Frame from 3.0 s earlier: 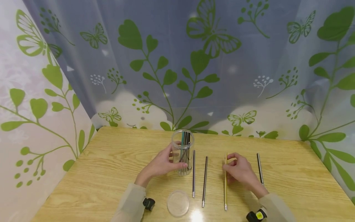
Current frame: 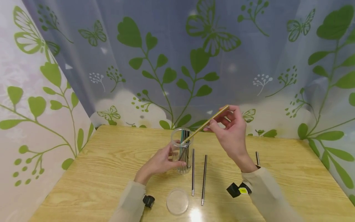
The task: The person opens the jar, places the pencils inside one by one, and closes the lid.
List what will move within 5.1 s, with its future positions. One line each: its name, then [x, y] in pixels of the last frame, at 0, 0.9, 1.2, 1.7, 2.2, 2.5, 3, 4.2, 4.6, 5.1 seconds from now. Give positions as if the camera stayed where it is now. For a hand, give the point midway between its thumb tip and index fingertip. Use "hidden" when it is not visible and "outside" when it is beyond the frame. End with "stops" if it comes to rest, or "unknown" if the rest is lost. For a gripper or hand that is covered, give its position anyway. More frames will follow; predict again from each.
yellow pencil: [204, 125] [188, 135] [185, 139] [183, 146] [181, 151] stops
right hand: [213, 117] [195, 123] [192, 125] [189, 132] [186, 138] [186, 140] [185, 137] [207, 145] [207, 155] [203, 159]

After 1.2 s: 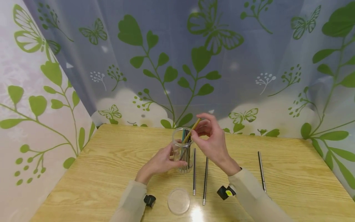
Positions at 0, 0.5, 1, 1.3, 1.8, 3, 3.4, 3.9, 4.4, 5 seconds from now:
yellow pencil: [186, 138] [184, 145] [183, 150] stops
black striped pencil: [206, 179] [206, 179] [206, 179] [206, 179] [206, 179] [206, 179] [206, 179] [206, 179] [213, 180] [221, 172]
right hand: [193, 124] [191, 132] [188, 138] [187, 139] [187, 136] [209, 144] [209, 154] [205, 159] [210, 159] [217, 150]

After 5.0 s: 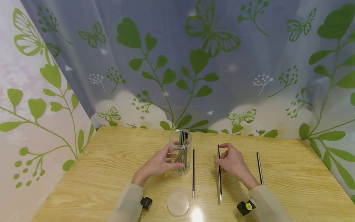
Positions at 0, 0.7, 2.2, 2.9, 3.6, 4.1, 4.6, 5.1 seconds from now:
black striped pencil: [220, 173] [228, 144] [222, 119] [211, 121] [205, 122] [196, 127] [188, 134] [184, 141]
right hand: [215, 151] [231, 125] [237, 107] [225, 110] [219, 110] [208, 115] [199, 122] [192, 129]

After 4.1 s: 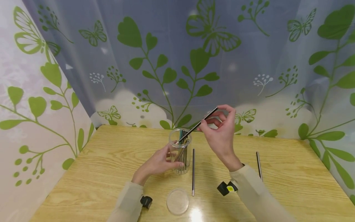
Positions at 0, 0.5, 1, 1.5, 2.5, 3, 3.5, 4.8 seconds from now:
black striped pencil: [196, 126] [188, 133] [184, 140] [182, 147] [182, 152] [181, 153] hidden hidden
right hand: [208, 115] [199, 121] [192, 128] [190, 134] [185, 138] [187, 137] [197, 138] [195, 167]

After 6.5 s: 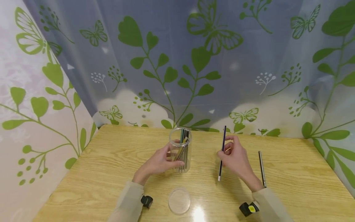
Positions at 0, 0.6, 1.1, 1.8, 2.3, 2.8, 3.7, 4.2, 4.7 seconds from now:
dark blue striped pencil: [222, 154] [227, 142] [225, 136] [219, 120] [214, 118] [206, 116] [194, 122] [190, 127] [185, 139]
right hand: [220, 144] [227, 132] [227, 125] [223, 114] [220, 108] [212, 108] [203, 112] [197, 115] [191, 126]

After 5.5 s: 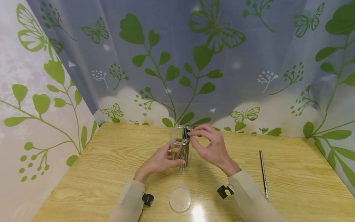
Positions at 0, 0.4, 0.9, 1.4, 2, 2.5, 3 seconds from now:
right hand: [190, 136] [191, 135] [189, 137] [192, 137] [208, 140] [221, 144] [234, 148]

